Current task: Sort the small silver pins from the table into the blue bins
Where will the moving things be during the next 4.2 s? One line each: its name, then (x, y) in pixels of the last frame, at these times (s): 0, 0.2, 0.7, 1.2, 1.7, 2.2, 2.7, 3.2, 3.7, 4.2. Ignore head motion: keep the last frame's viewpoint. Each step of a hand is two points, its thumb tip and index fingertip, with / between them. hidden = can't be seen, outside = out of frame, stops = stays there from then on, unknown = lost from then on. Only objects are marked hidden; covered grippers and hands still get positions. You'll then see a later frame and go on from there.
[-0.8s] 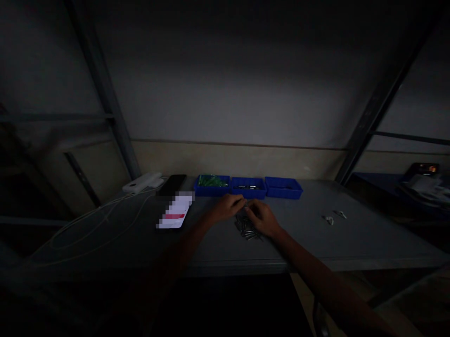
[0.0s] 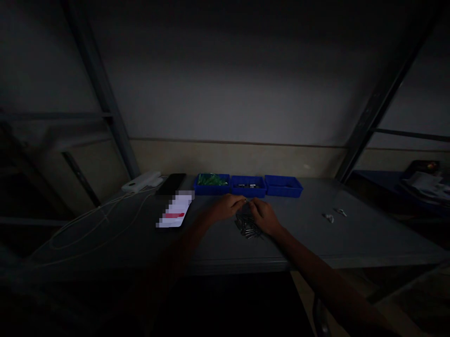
left hand: (245, 202)/(244, 210) (245, 203)/(243, 212) (245, 204)/(240, 212) (245, 203)/(249, 203) (244, 203)/(243, 209) (247, 204)/(252, 200) (246, 204)/(248, 206) (246, 203)/(251, 200) (244, 201)/(248, 199) (245, 199)/(248, 203)

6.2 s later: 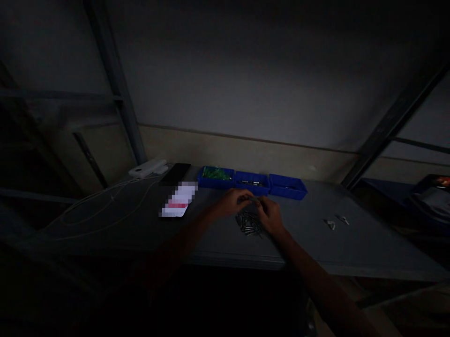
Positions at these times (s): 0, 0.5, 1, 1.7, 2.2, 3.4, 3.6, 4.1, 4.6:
right hand: (256, 202)/(256, 208) (255, 200)/(254, 206) (252, 202)/(252, 199) stops

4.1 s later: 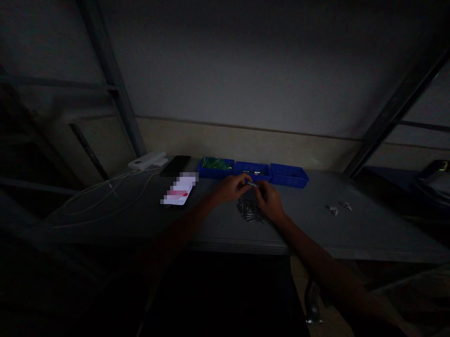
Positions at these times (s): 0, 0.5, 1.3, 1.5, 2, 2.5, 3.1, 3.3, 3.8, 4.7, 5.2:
small silver pin: (252, 184) (253, 185) (270, 174) hidden hidden hidden hidden hidden hidden hidden hidden
small silver pin: hidden hidden hidden hidden (243, 203) (247, 190) (249, 185) stops
left hand: (249, 187)/(251, 183) (249, 186)/(251, 184) (246, 207)/(247, 198) (243, 200)/(244, 195) (238, 208)/(242, 206) (243, 189)/(245, 187) (245, 184)/(244, 183) (246, 183)/(244, 184) (245, 179)/(244, 180) (246, 182)/(246, 182) (247, 182)/(247, 183)
right hand: (254, 188)/(253, 186) (252, 190)/(252, 186) (269, 174)/(271, 175) (270, 173)/(272, 174) (250, 189)/(249, 189) (246, 193)/(246, 189) (250, 188)/(250, 186) (249, 190)/(249, 186) (251, 185)/(250, 184) (245, 194)/(246, 181) (250, 188)/(252, 189)

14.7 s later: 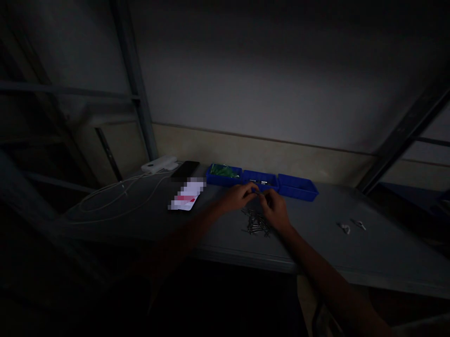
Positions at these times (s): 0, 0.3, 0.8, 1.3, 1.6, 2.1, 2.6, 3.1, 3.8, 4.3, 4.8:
right hand: (261, 196)/(262, 200) (259, 197)/(261, 194) (260, 197)/(258, 193) (260, 195)/(259, 196) (259, 197)/(259, 192) (260, 195)/(259, 196) stops

